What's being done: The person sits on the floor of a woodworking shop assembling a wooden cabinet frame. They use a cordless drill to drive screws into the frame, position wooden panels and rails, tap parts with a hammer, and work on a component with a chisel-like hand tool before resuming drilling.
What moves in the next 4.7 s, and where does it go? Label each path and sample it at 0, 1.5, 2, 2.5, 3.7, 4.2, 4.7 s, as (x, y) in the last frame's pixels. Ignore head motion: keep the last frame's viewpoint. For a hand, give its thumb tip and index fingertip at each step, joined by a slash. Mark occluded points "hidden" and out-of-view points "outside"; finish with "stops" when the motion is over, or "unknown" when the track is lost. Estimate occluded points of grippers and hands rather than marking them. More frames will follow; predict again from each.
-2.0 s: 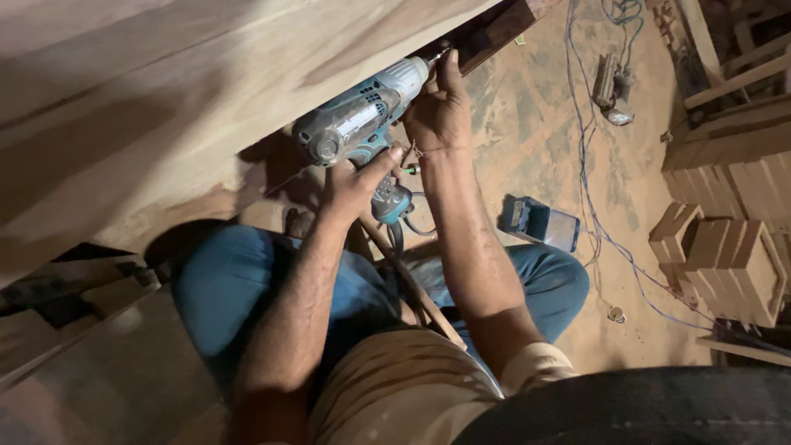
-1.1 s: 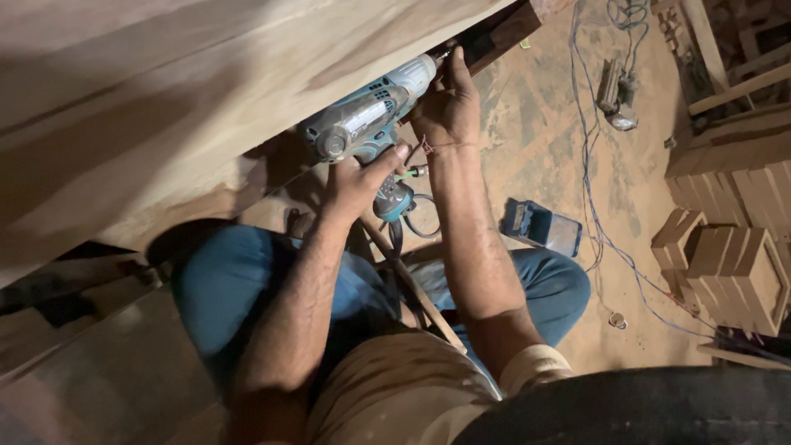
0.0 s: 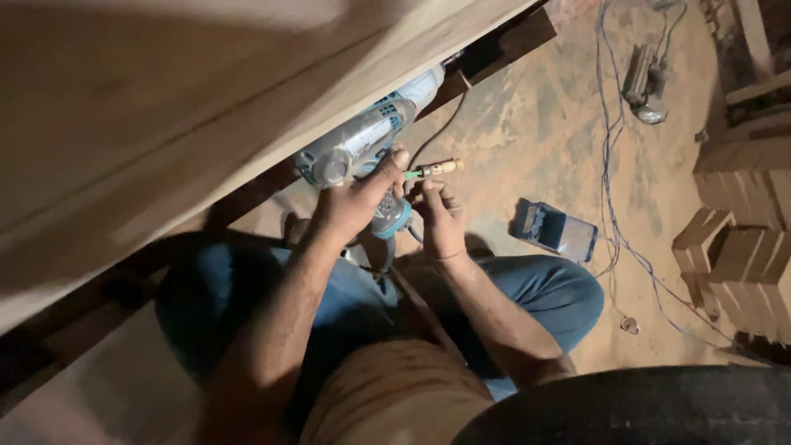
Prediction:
teal and silver power drill: (368, 136) (538, 168) (509, 168) (510, 174) (508, 183) stops
wooden cabinet door with patterned panel: (519, 37) hidden (494, 86) (333, 84) (317, 102) (302, 133) (280, 134)
right hand: (430, 185)/(421, 187) (508, 175)/(512, 178) (483, 163)/(489, 166) (486, 173)/(499, 176) (474, 158)/(482, 157) (458, 160)/(466, 164) (451, 164)/(462, 166)

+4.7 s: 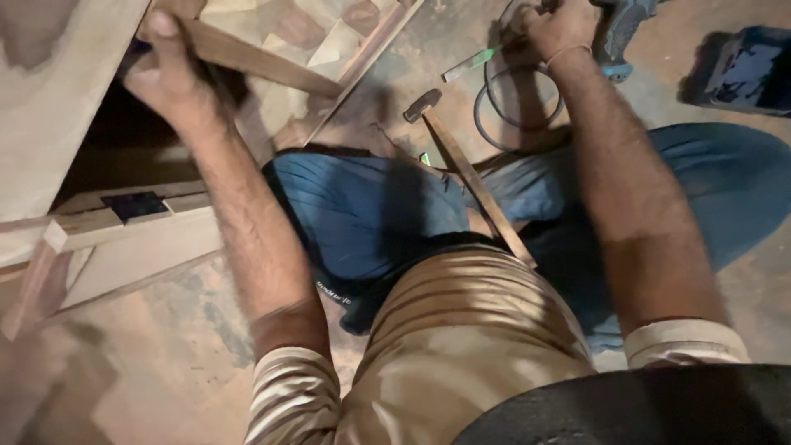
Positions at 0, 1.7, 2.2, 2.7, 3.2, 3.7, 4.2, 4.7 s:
green chisel with wooden handle: (480, 58) (480, 58) (478, 43) (479, 18) (333, 43) (328, 38) (345, 38) (365, 38)
wooden cabinet door with patterned panel: (290, 37) outside stops
left hand: (169, 25)/(174, 35) (489, 10)/outside (476, 10)/outside (438, 17)/outside (356, 80)/(361, 62) (355, 67)/(359, 58) (374, 71)/(377, 64) (401, 63)/(396, 59)

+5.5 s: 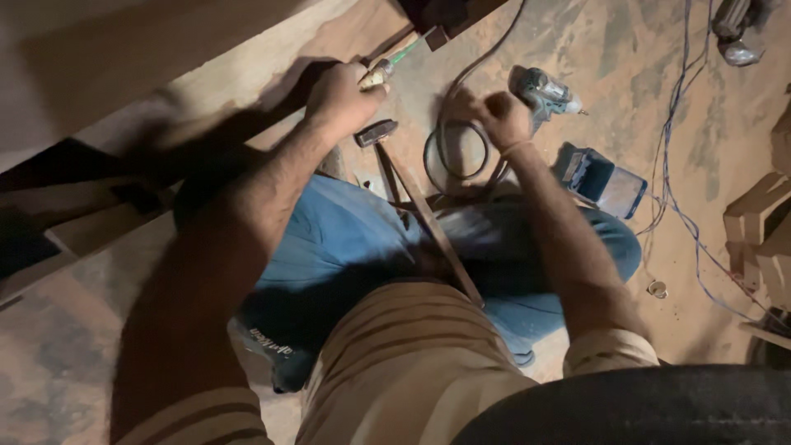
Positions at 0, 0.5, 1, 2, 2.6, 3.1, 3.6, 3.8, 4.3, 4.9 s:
teal and silver power drill: (544, 96) (546, 101) (545, 97) (547, 96) (547, 105) (588, 156) stops
green chisel with wooden handle: (387, 67) (375, 79) (382, 66) (387, 78) (385, 70) (323, 75) (244, 45) (229, 43) (171, 74) (204, 64)
wooden cabinet door with patterned panel: (463, 15) (463, 15) (463, 15) (463, 15) (463, 15) (495, 70) (526, 123) (539, 144) (350, 62) (322, 70)
left hand: (386, 89)/(372, 86) (379, 87)/(365, 74) (381, 86)/(367, 79) (390, 93)/(363, 102) (389, 87)/(371, 83) (316, 89)/(291, 77) (265, 43)/(253, 57) (253, 39)/(252, 55) (241, 72)/(237, 62) (275, 75)/(248, 72)
right hand: (469, 102)/(479, 99) (523, 102)/(547, 100) (513, 102)/(540, 105) (517, 107)/(544, 116) (515, 101)/(547, 106) unknown

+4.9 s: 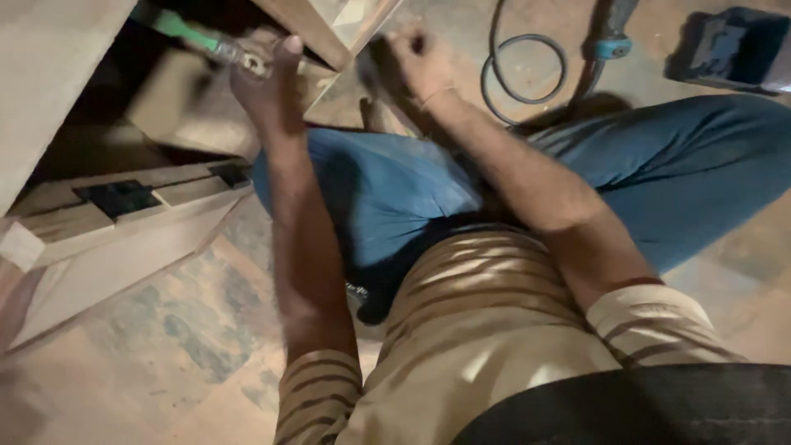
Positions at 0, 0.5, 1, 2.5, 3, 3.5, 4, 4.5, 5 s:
green chisel with wooden handle: (216, 47) (259, 62) (230, 44) (221, 46) (223, 44) (230, 41) (252, 17) (241, 25) (243, 28)
wooden cabinet door with patterned panel: (331, 22) (339, 52) (343, 31) outside outside outside outside outside outside
left hand: (290, 41)/(273, 47) (300, 50)/(284, 42) (305, 39)/(283, 37) (260, 27)/(260, 29) (267, 18)/(267, 26) (280, 11)/(275, 32) (316, 3)/(298, 20) (314, 18)/(298, 31) (315, 20)/(294, 33)
right hand: (384, 26)/(393, 31) (363, 52)/(357, 61) (337, 91)/(341, 57) (336, 89)/(339, 62) (330, 79)/(338, 49) (333, 79)/(340, 48) (312, 85)/(342, 62) (322, 75)/(338, 60) (337, 79)/(354, 53)

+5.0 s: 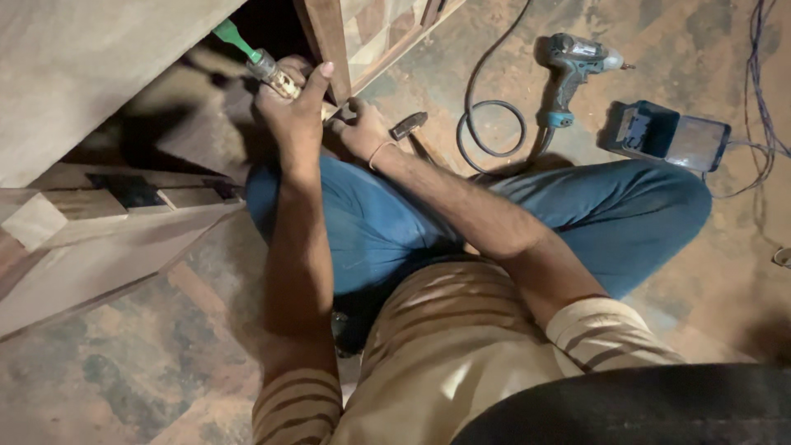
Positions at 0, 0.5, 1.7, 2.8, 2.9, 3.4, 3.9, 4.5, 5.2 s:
teal and silver power drill: (575, 66) (575, 66) (575, 66) (575, 66) (575, 66) (575, 66) (561, 44) (553, 52) (381, 81)
green chisel with wooden handle: (261, 64) (261, 62) (265, 64) (377, 94) (378, 87) (377, 53) (373, 60) (335, 39) (318, 59)
wooden cabinet door with patterned panel: (368, 35) (369, 38) (366, 47) (526, 61) (563, 37) outside outside outside outside
left hand: (327, 67)/(306, 75) (327, 66)/(306, 76) (328, 63)/(307, 75) (403, 128)/(384, 136) (395, 114)/(377, 113) (384, 73)/(373, 67) (385, 80)/(373, 73) (334, 62)/(320, 40) (357, 103)/(368, 91)
right hand: (330, 120)/(346, 100) (323, 122)/(344, 98) (329, 120)/(349, 95) (480, 131)/(495, 107) (519, 93)/(535, 80) outside (542, 35)/(568, 18) (545, 83)/(578, 60) (408, 135)/(423, 86)

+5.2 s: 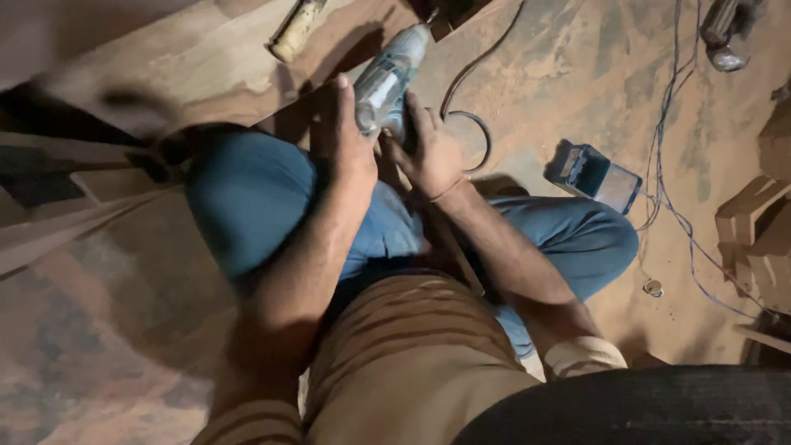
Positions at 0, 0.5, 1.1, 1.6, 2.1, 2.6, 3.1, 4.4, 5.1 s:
teal and silver power drill: (389, 82) (392, 72) (393, 70) (385, 62) (380, 54) (375, 54) (374, 54) (376, 54) (380, 91)
left hand: (335, 90)/(344, 78) (346, 71)/(351, 72) (346, 71)/(354, 66) (337, 45)/(349, 54) (332, 23)/(335, 25) (327, 18)/(341, 24) (318, 20)/(333, 24) (315, 35)/(310, 44) (352, 58)/(349, 56)
right hand: (385, 139)/(412, 90) (387, 128)/(414, 82) (386, 128)/(413, 80) (373, 119)/(418, 67) (366, 115)/(408, 57) (366, 117)/(405, 62) (366, 119)/(402, 67) (369, 123)/(406, 64) (387, 151)/(416, 92)

